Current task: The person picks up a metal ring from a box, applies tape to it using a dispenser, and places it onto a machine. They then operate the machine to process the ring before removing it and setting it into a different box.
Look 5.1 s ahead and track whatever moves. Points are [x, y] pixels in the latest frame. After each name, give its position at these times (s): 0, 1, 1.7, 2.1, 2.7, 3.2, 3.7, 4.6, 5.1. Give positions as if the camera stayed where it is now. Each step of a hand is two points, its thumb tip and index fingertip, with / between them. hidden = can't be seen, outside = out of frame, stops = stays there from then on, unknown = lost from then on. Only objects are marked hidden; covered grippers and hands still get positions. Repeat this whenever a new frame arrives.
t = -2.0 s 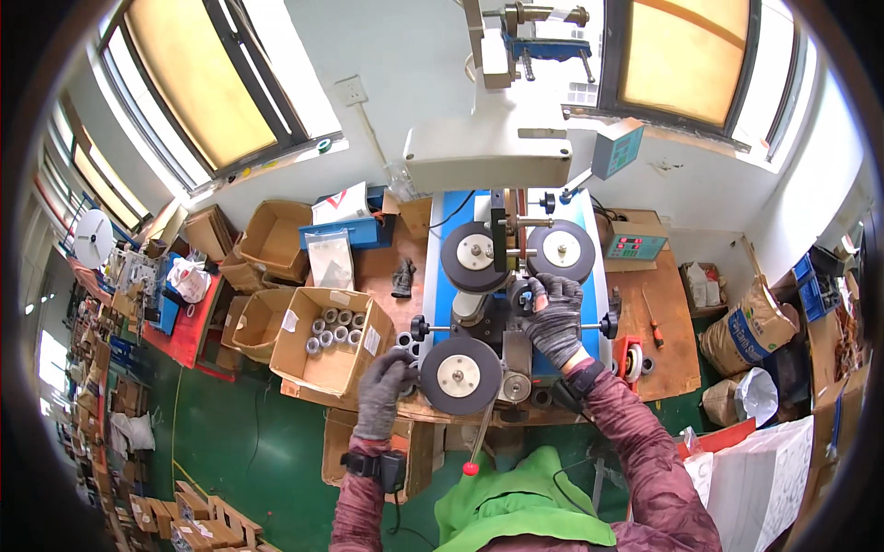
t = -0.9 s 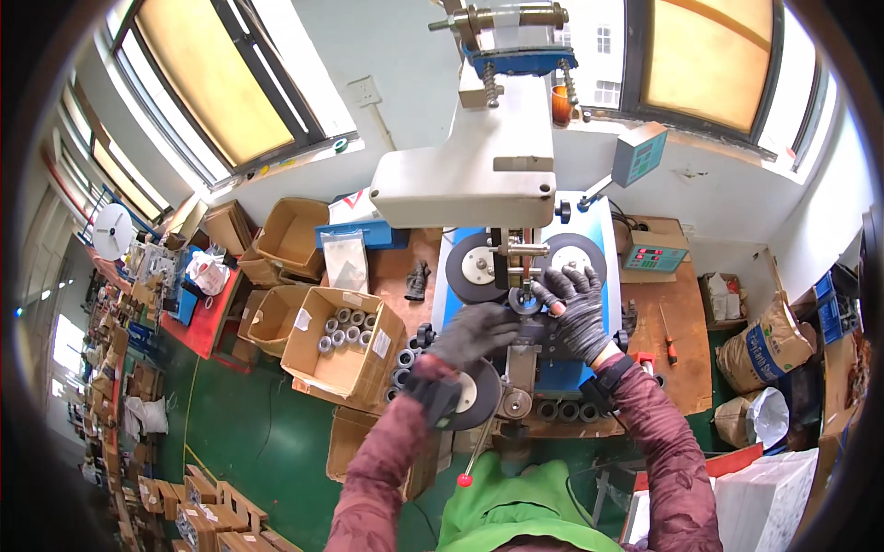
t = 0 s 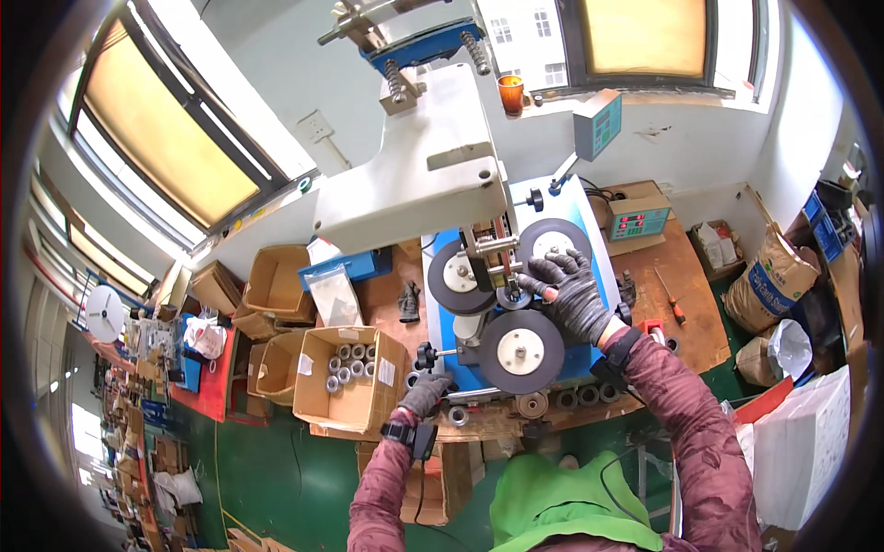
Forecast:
dark scissors: hidden [667, 290] [493, 77] [522, 232] [551, 390] [569, 391] [571, 315] [532, 243] [518, 251]
roller wheel on swing arm with red-knobbed lever: [521, 352] [528, 336] [529, 346] stops
left hand: [451, 387]/[451, 387] [451, 365]/[450, 363] [421, 376]/[412, 366] [437, 388]/[432, 377] [528, 384]/[527, 371] [513, 317]/[510, 307] [513, 313]/[513, 298] [525, 357]/[520, 337] [604, 405]/[603, 391]
right hand: [542, 300]/[522, 281] [664, 310]/[664, 289] [490, 122]/[483, 108] [525, 253]/[528, 246] [556, 399]/[557, 393] [568, 400]/[567, 396] [579, 332]/[579, 326] [527, 259]/[525, 252] [527, 264]/[525, 251]

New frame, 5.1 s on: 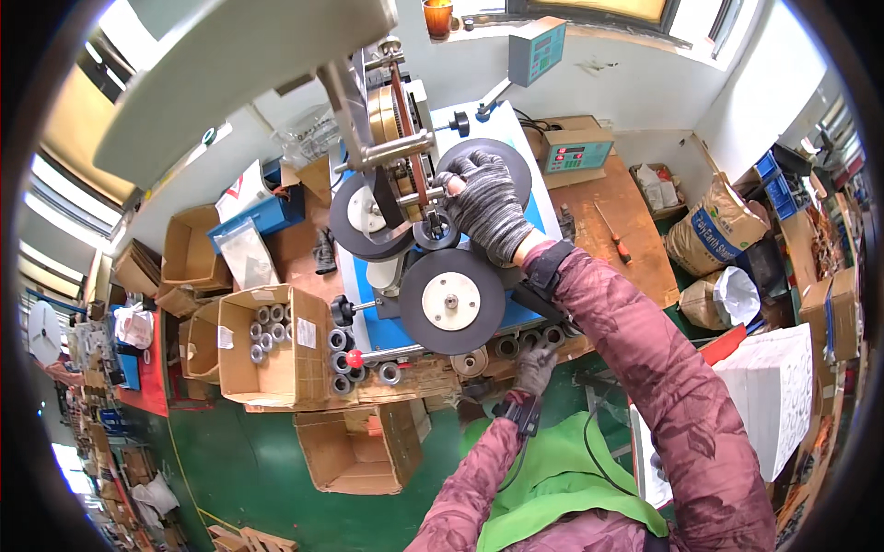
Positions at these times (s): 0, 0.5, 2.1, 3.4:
dark scissors: [439, 182] [473, 176] hidden hidden
left hand: [550, 352]/[548, 337] [517, 392]/[516, 384] [395, 479]/[395, 480] [411, 462]/[406, 464]
right hand: [452, 198]/[448, 183] [476, 183]/[470, 172] [451, 202]/[456, 190] [455, 207]/[459, 195]

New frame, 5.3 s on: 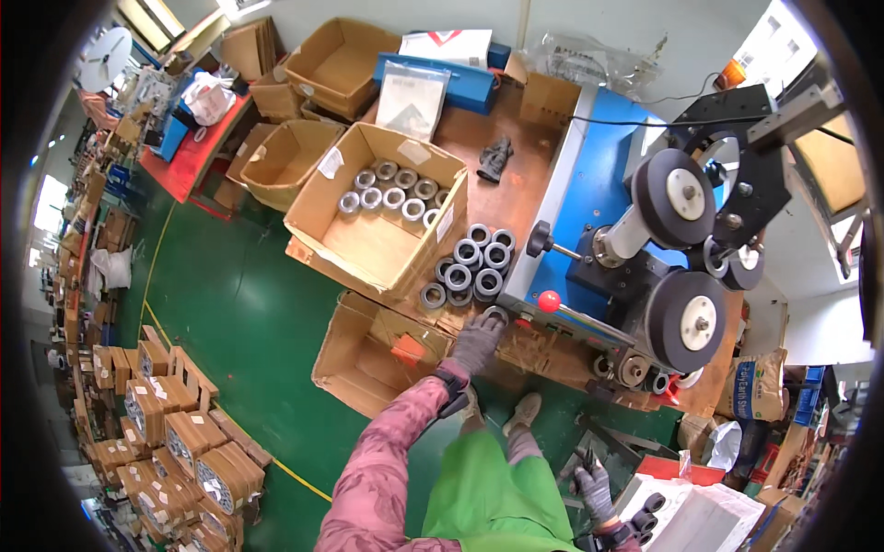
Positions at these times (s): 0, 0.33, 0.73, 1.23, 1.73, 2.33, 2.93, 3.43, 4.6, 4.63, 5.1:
tape-wrapped metal ring: [495, 319] [499, 337] [486, 469] [375, 507] [285, 482] [280, 411] [265, 420] [289, 431] [403, 432] [416, 434] [527, 415]
dark scissors: [588, 461] [581, 450] [529, 474] outside [323, 451] [347, 368] [375, 400] [313, 431] [542, 359] [550, 359] [574, 359]
left hand: [489, 340]/[494, 330] [500, 345]/[498, 331] [493, 453]/[474, 418] [390, 482]/[371, 446] [307, 474]/[302, 428] [289, 397]/[294, 386] [272, 405]/[275, 403] [301, 420]/[305, 411] [381, 424]/[375, 410] [391, 422]/[386, 409] [489, 400]/[487, 395]
right hand: [580, 468]/[579, 449] [570, 452]/[572, 452] [526, 447]/[503, 467] [422, 545]/[408, 541] [328, 429]/[317, 425] [351, 353]/[353, 347] [383, 373]/[385, 385] [319, 411]/[325, 423] [540, 350]/[545, 345] [545, 355]/[552, 349] [659, 391]/[669, 388]

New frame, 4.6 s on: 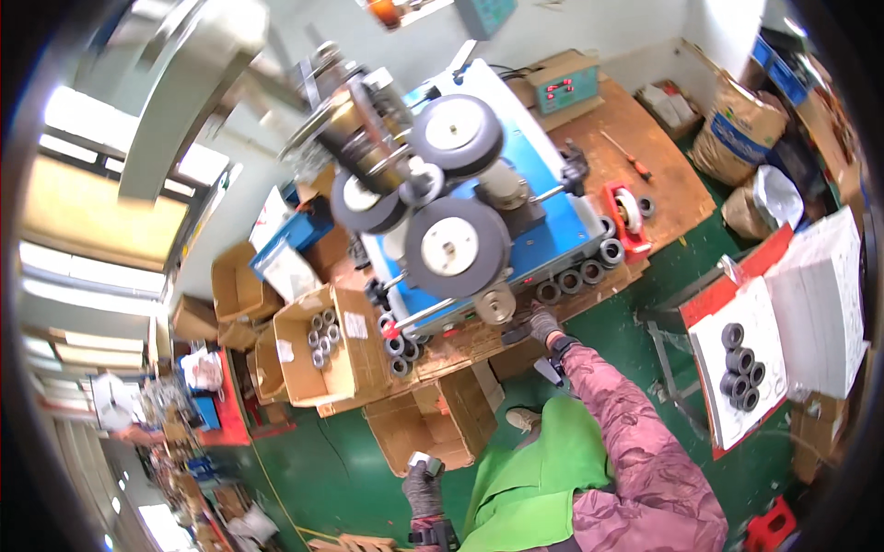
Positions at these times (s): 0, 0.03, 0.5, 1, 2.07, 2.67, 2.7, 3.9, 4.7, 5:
tape-wrapped metal ring: [423, 464] [427, 460] [459, 403] [478, 399] [485, 398] [470, 390] [469, 392] [518, 410] [526, 382] [526, 372]
left hand: [424, 468]/[419, 461] [425, 462]/[423, 455] [454, 404]/[458, 400] [475, 399]/[473, 389] [487, 396]/[483, 389] [476, 395]/[473, 381] [476, 397]/[474, 382] [521, 440]/[501, 406] [483, 383]/[480, 383] [492, 392]/[485, 392]
right hand: [519, 319]/[523, 310] [524, 319]/[529, 309] [642, 249]/[650, 236] [641, 253]/[643, 250] [643, 268]/[644, 274] [559, 360]/[558, 355] [549, 372]/[549, 366] [506, 420]/[492, 390] [515, 382]/[508, 370] [522, 379]/[517, 362]

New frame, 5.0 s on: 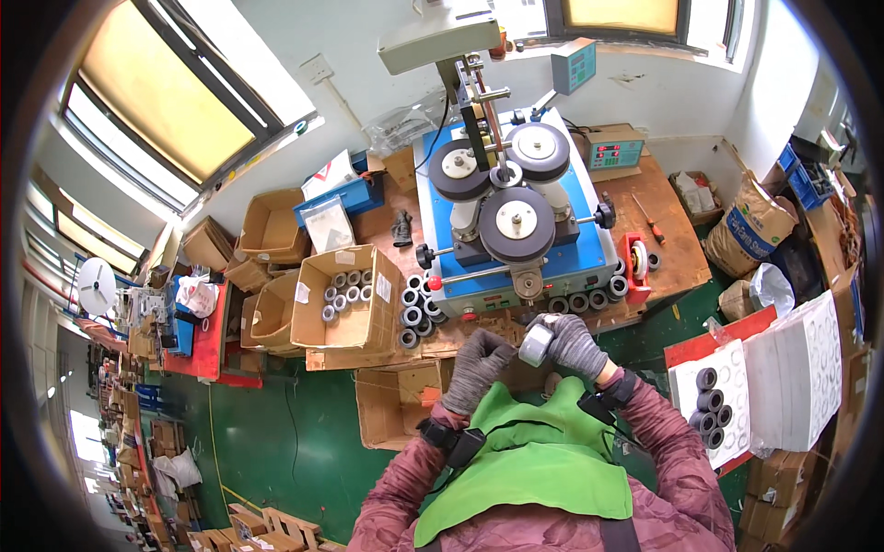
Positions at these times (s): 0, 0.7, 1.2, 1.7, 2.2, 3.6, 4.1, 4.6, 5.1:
tape-wrapped metal ring: [536, 344] [545, 331] [531, 344] [538, 344] [520, 361] [533, 362] [546, 341] [544, 352] [383, 317]
left hand: [510, 347]/[503, 348] [524, 383]/[526, 361] [532, 363]/[522, 341] [544, 355]/[528, 351] [527, 369]/[510, 361] [539, 371]/[522, 363] [546, 357]/[538, 337] [541, 369]/[535, 344] [385, 318]/[388, 311]
right hand: [532, 349]/[531, 334] [540, 332]/[541, 323] [561, 335]/[553, 324] [546, 349]/[542, 329] [635, 297]/[640, 293] [634, 312]/[646, 299] [601, 336]/[594, 321] [555, 351]/[555, 332] [608, 365]/[609, 361]

